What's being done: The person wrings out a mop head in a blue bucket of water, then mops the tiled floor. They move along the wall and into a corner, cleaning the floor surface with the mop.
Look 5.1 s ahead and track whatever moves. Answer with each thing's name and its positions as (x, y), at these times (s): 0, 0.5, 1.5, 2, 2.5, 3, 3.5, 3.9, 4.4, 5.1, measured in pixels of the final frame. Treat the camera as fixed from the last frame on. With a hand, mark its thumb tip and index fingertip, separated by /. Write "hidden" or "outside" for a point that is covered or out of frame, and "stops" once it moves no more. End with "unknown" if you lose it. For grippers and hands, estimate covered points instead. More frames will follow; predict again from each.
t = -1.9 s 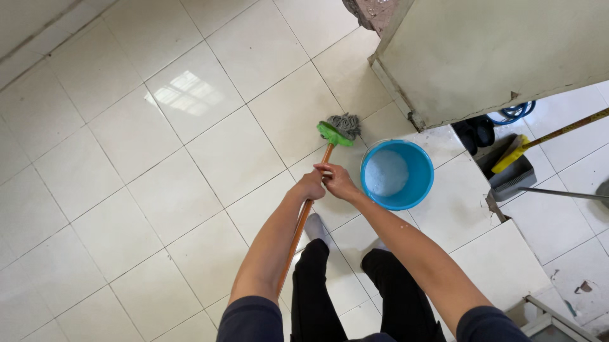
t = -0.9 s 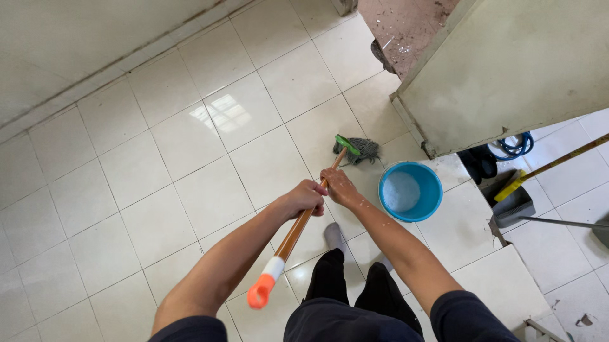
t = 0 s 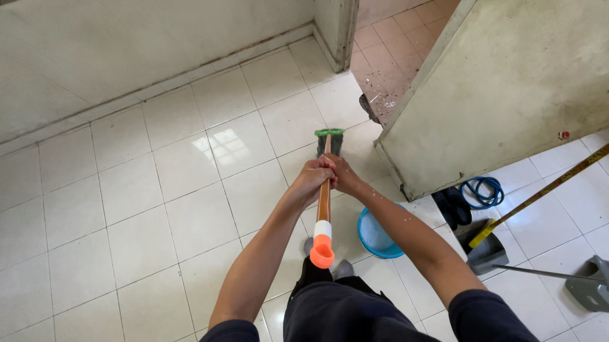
string mop with orange handle: (327, 149) (299, 109) (263, 31) outside (327, 19) outside outside outside outside outside
left hand: (333, 173)/(333, 168) (311, 131)/(309, 128) (284, 7)/(287, 26) outside (346, 1)/(345, 14) outside outside outside outside outside
right hand: (321, 176)/(322, 166) (311, 139)/(303, 127) (277, 48)/(288, 62) (296, 21)/(305, 20) (319, 61)/(330, 63) (310, 41)/(318, 43) (307, 38)/(316, 41) (307, 25)/(316, 26) (319, 24)/(322, 20) (333, 27)/(330, 21)

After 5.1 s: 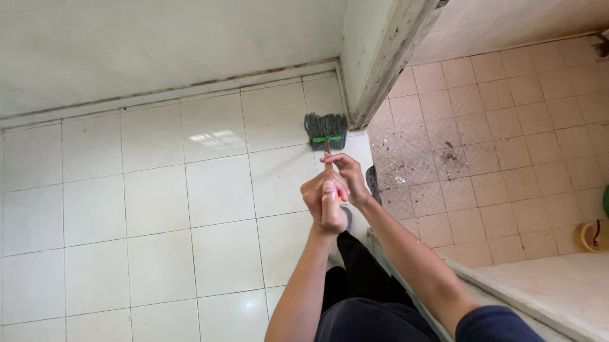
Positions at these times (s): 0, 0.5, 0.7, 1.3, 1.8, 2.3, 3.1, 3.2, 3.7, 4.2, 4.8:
string mop with orange handle: (327, 147) (326, 131) (329, 111) (326, 83) (304, 136) (296, 168) (294, 104) (294, 92) (290, 79) (267, 136) (254, 155)
left hand: (333, 183)/(339, 197) (344, 184)/(343, 195) (351, 160)/(348, 173) (354, 135)/(351, 144) (313, 180)/(318, 184) (305, 227)/(307, 235) (307, 151)/(309, 165) (309, 137)/(310, 152) (303, 121)/(303, 133) (261, 178)/(267, 187) (240, 213)/(249, 221)
right hand: (329, 174)/(327, 166) (321, 159)/(329, 165) (326, 144)/(333, 149) (326, 120)/(331, 120) (304, 167)/(307, 162) (305, 176)/(310, 184) (302, 127)/(304, 145) (302, 118)/(305, 135) (298, 108)/(299, 120) (272, 157)/(276, 157) (271, 164)/(274, 182)

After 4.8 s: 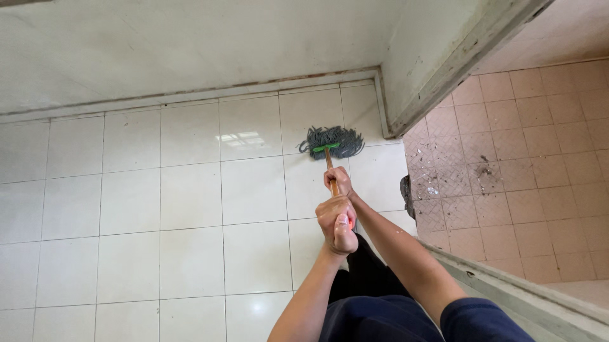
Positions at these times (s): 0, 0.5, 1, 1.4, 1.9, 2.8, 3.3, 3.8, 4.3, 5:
string mop with orange handle: (328, 159) (318, 109) (312, 76) (303, 107) (291, 148) (283, 82) (277, 90) (247, 148) (241, 163) (248, 112)
left hand: (346, 212)/(346, 222) (333, 147)/(333, 164) (330, 105)/(330, 124) (314, 145)/(314, 153) (289, 180)/(294, 190) (298, 121)/(296, 133) (287, 129)/(285, 133) (233, 168)/(238, 176) (230, 220)/(233, 222) (247, 173)/(245, 173)
right hand: (330, 168)/(331, 186) (320, 131)/(322, 148) (318, 106)/(318, 119) (306, 135)/(308, 140) (298, 159)/(300, 171) (294, 113)/(296, 128) (289, 115)/(292, 130) (260, 168)/(263, 163) (258, 173)/(262, 191) (263, 139)/(262, 150)

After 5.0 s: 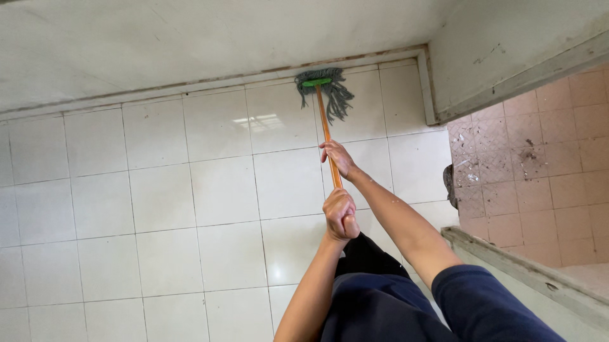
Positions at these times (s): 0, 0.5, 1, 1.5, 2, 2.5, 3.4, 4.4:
string mop with orange handle: (325, 128) (316, 161) (294, 243) (286, 264) (298, 172) (298, 135) (258, 187) (223, 166)
left hand: (351, 213)/(348, 212) (329, 237)/(331, 239) (307, 308)/(313, 311) (311, 298)/(315, 306) (312, 232)/(311, 235) (322, 206)/(316, 209) (253, 249)/(258, 250) (213, 230)/(222, 234)
right hand: (329, 149)/(326, 160) (317, 166)/(320, 179) (319, 226)/(325, 234) (314, 235)/(312, 242) (304, 168)/(306, 187) (306, 144)/(305, 158) (272, 195)/(269, 188) (249, 168)/(250, 185)

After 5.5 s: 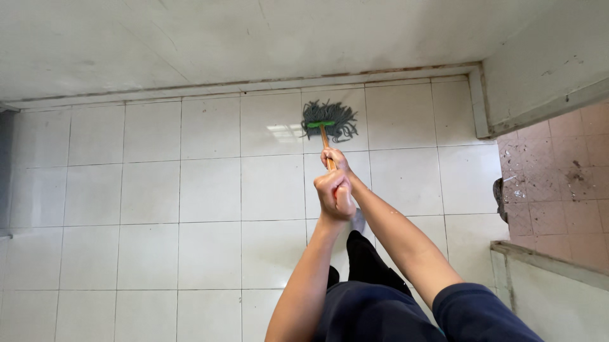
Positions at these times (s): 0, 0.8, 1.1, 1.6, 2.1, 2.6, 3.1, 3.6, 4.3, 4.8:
string mop with orange handle: (324, 139) (298, 160) (292, 125) (286, 87) (281, 119) (240, 165) (238, 136) (239, 91) (228, 136) (208, 168)
left hand: (343, 187)/(342, 191) (303, 214)/(304, 219) (302, 184)/(300, 188) (296, 140)/(293, 145) (289, 176)/(287, 179) (215, 191)/(223, 205) (227, 185)/(231, 193) (237, 138)/(237, 144) (205, 179)/(210, 186) (170, 215)/(176, 221)
right hand: (326, 152)/(328, 163) (307, 166)/(306, 179) (299, 148)/(302, 158) (292, 122)/(296, 130) (296, 142)/(295, 152) (253, 177)/(261, 179) (257, 153)/(261, 165) (253, 121)/(259, 131) (246, 149)/(248, 162) (237, 171)/(240, 184)

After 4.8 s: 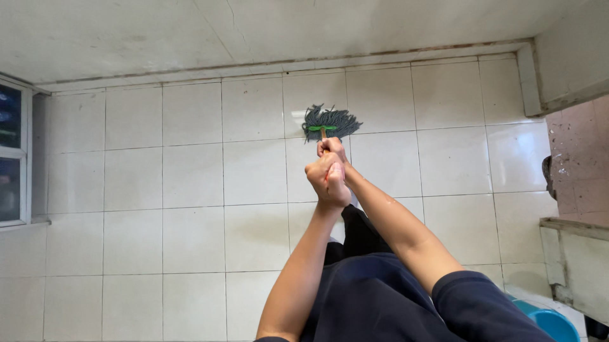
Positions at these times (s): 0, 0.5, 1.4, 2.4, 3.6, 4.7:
string mop with orange handle: (324, 133) (314, 95) (301, 100) (275, 117) (252, 107) (227, 102)
left hand: (338, 168)/(338, 176) (331, 143)/(328, 148) (321, 133)/(320, 140) (280, 156)/(279, 163) (240, 139)/(244, 148) (214, 142)/(216, 150)
right hand: (325, 142)/(328, 156) (318, 118)/(319, 133) (315, 115)/(314, 128) (292, 130)/(291, 144) (272, 123)/(270, 135) (245, 130)/(250, 138)

